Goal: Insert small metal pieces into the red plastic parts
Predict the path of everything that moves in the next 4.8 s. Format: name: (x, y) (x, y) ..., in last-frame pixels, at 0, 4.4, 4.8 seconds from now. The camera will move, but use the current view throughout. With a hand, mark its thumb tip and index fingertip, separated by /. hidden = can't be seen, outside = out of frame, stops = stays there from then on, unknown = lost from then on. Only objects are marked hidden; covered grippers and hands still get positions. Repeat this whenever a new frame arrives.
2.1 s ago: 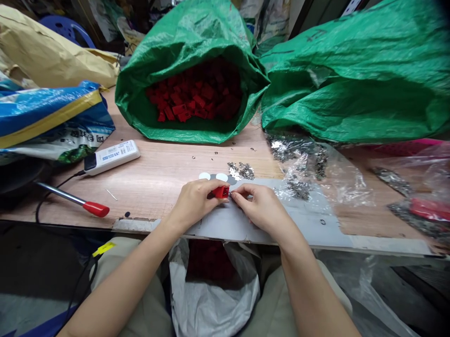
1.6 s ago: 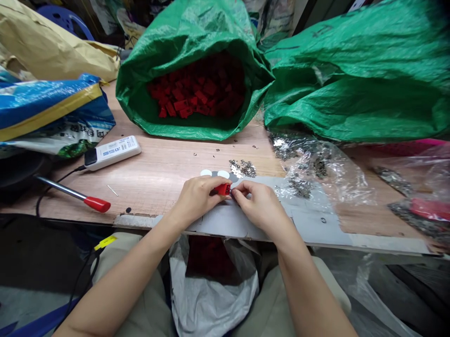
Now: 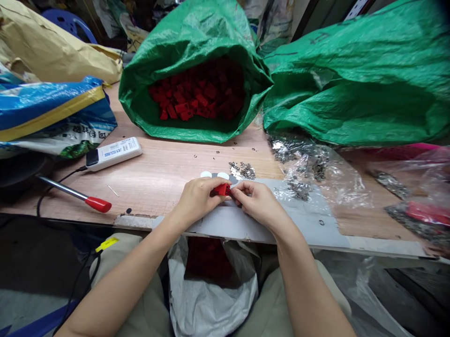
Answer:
small yellow-handled screwdriver: (234, 191) (248, 215) (260, 218)
left hand: (226, 196)/(230, 185) (219, 115)/(212, 113) (226, 143)/(221, 137)
right hand: (232, 189)/(235, 197) (255, 216)/(238, 206) (264, 223)/(248, 207)

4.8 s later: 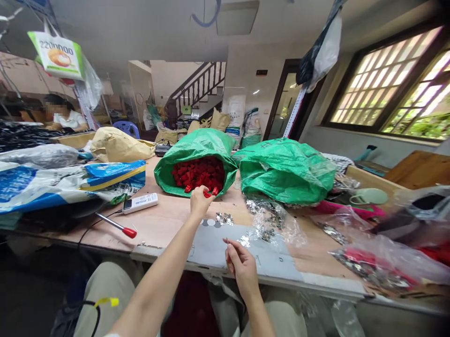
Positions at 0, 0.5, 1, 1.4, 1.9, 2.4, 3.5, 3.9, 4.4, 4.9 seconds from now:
red plastic part: (207, 194) (206, 233) (204, 231) (202, 229) (201, 233) (200, 233) (199, 229) (200, 231) (199, 231) (202, 241)
small yellow-handled screwdriver: (229, 243) (238, 229) (226, 221) (223, 220) (218, 229) (213, 229) (209, 225) (211, 225) (214, 228) (243, 243)
left hand: (212, 198)/(209, 195) (210, 238)/(209, 225) (205, 236)/(203, 233) (203, 234)/(204, 225) (202, 236)/(203, 231) (201, 233)/(203, 232) (200, 231)/(201, 226) (198, 232)/(201, 227) (199, 235)/(201, 227) (201, 244)/(205, 239)
right hand: (229, 243)/(223, 239) (230, 226)/(229, 226) (224, 222)/(224, 224) (219, 221)/(218, 223) (208, 225)/(212, 227) (203, 226)/(207, 225) (201, 225)/(208, 232) (203, 226)/(209, 236) (204, 229)/(205, 237) (233, 239)/(233, 241)

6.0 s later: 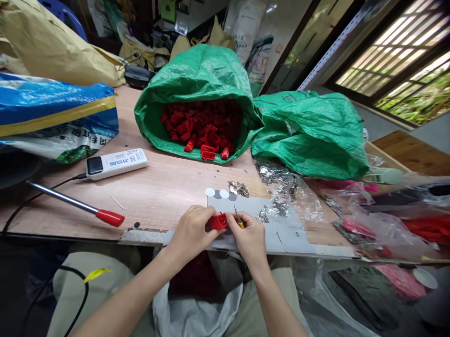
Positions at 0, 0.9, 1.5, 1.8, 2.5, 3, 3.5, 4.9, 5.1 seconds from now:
red plastic part: (219, 222) (222, 223) (222, 223) (222, 223) (223, 226) (223, 224) (224, 223) (224, 223) (217, 211)
left hand: (220, 227)/(217, 222) (220, 226)/(227, 220) (223, 228)/(227, 218) (223, 228)/(227, 219) (223, 228)/(230, 224) (224, 228)/(230, 223) (224, 228)/(229, 223) (225, 227)/(228, 219) (221, 212)/(216, 204)
right hand: (227, 213)/(228, 224) (237, 220)/(232, 221) (235, 224)/(227, 225) (235, 225)/(227, 225) (233, 226)/(226, 229) (232, 225)/(227, 229) (233, 224)/(228, 230) (241, 220)/(235, 220) (243, 226)/(235, 213)

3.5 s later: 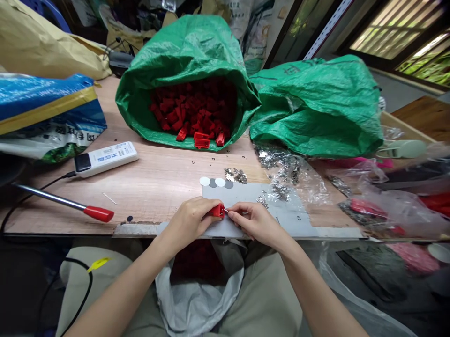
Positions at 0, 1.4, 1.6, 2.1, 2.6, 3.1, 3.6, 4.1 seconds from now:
red plastic part: (218, 212) (218, 212) (209, 201) (212, 211) (203, 217) hidden hidden hidden
red plastic part: (202, 140) (202, 140) (202, 140) (202, 140) (202, 140) (200, 141) (197, 186) (210, 211)
small yellow-handled screwdriver: (231, 212) (238, 205) (237, 212) (233, 227) (220, 231) (211, 146) (217, 185) (279, 207)
left hand: (219, 217)/(223, 211) (219, 215)/(222, 207) (212, 201)/(208, 193) (207, 205)/(213, 209) (207, 199)/(203, 217) (222, 293)/(217, 255) (204, 202)/(201, 180) (211, 215)/(213, 206)
right hand: (228, 212)/(224, 218) (235, 208)/(230, 208) (237, 214)/(230, 201) (228, 225)/(217, 211) (218, 230)/(202, 221) (207, 149)/(206, 138) (204, 184)/(206, 192) (269, 202)/(264, 201)

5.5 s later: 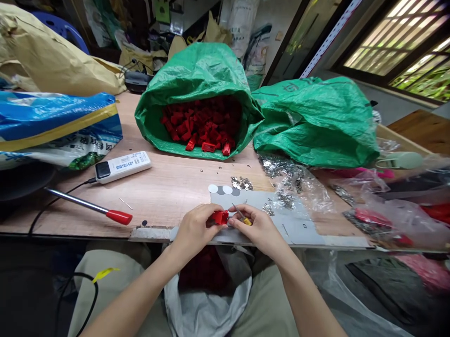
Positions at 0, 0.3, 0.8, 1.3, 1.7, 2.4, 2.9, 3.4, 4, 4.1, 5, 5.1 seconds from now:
small yellow-handled screwdriver: (243, 216) (241, 216) (236, 213) (232, 210) (239, 207) (269, 218) (270, 210) (240, 215) (240, 213) (240, 213) (239, 222) (239, 222)
right hand: (229, 217)/(228, 212) (230, 215)/(228, 209) (225, 215)/(225, 209) (227, 212)/(230, 221) (231, 210)/(235, 223) (253, 215)/(253, 216) (255, 211)/(259, 218) (228, 218)/(236, 227) (227, 217)/(235, 224) (226, 217)/(234, 223) (240, 222)/(231, 224) (240, 222)/(231, 223)

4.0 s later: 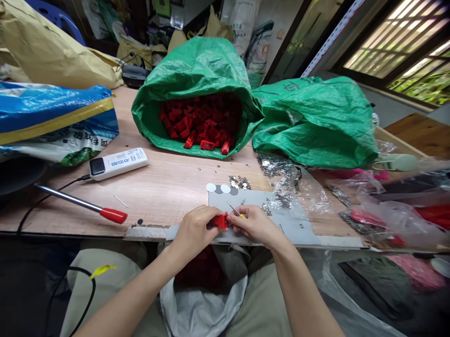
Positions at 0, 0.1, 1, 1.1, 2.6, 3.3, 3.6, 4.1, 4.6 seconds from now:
small yellow-handled screwdriver: (238, 213) (238, 213) (237, 222) (237, 222) (236, 219) (236, 221) (236, 221) (239, 221) (236, 222)
right hand: (225, 216)/(233, 223) (224, 216)/(232, 222) (238, 222)/(229, 223) stops

